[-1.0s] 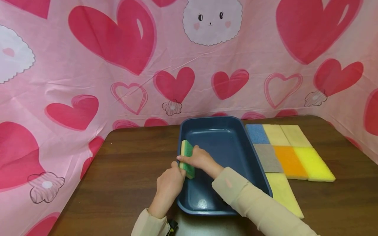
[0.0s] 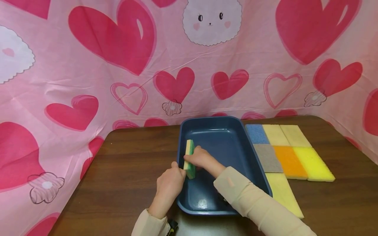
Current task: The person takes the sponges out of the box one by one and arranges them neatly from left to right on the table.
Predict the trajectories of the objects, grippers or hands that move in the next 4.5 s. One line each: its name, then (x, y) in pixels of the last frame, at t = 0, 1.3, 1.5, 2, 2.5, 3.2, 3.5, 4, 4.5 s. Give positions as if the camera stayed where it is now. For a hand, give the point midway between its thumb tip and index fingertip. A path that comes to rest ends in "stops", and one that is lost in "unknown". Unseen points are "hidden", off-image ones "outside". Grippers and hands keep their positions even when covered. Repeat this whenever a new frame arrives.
yellow sponge with green backing: (190, 159) (194, 160) (195, 158) (199, 149) (202, 142) (211, 136) (216, 134) (228, 132) (245, 133)
right hand: (189, 157) (197, 158) (198, 157) (203, 147) (208, 141) (218, 134) (222, 132) (234, 129) (253, 130)

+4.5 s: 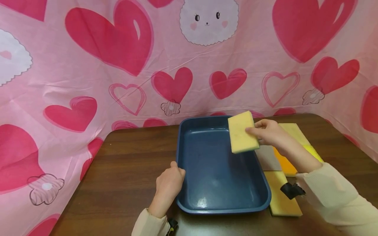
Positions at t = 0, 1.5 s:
yellow sponge with green backing: (243, 132) (291, 154)
right hand: (251, 129) (304, 151)

